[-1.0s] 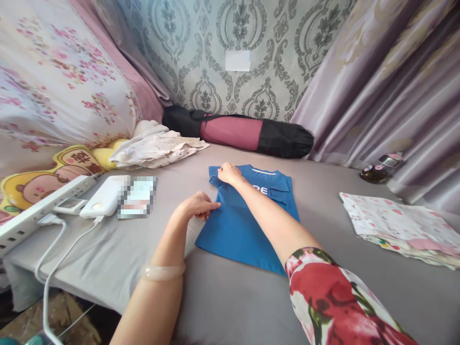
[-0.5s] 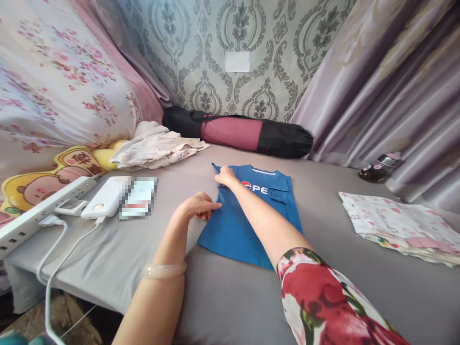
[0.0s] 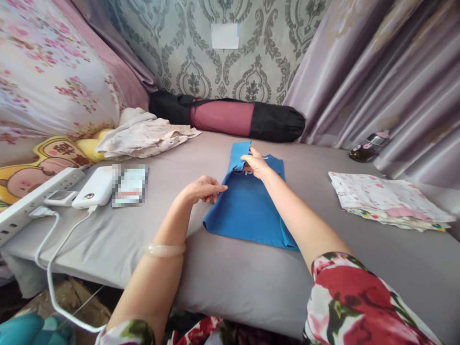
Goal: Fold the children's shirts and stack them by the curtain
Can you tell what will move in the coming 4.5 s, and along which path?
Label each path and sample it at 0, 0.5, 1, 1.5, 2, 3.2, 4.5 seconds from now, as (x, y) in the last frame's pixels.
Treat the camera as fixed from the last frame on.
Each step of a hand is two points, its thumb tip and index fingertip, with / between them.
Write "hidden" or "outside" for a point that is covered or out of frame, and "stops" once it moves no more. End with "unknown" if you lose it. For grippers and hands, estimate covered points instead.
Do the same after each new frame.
left hand: (232, 188)/(218, 194) (236, 182)/(230, 191) (240, 191)/(239, 181) (247, 195)/(240, 181) (248, 195)/(238, 180) (236, 179)/(237, 181) (216, 167)/(219, 173)
right hand: (242, 159)/(241, 149) (248, 168)/(248, 156) (253, 160)/(252, 155) (236, 151)/(234, 153) (235, 151)/(233, 152) (228, 159)/(231, 154) (212, 203)/(218, 190)

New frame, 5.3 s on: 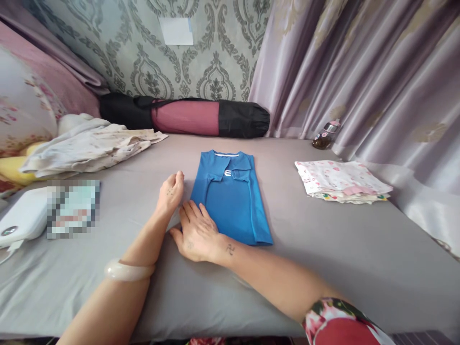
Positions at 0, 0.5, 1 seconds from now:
left hand: (180, 172)/(187, 179) (188, 177)/(191, 178) (203, 188)/(210, 179)
right hand: (171, 230)/(179, 207) (183, 218)/(184, 224) unknown

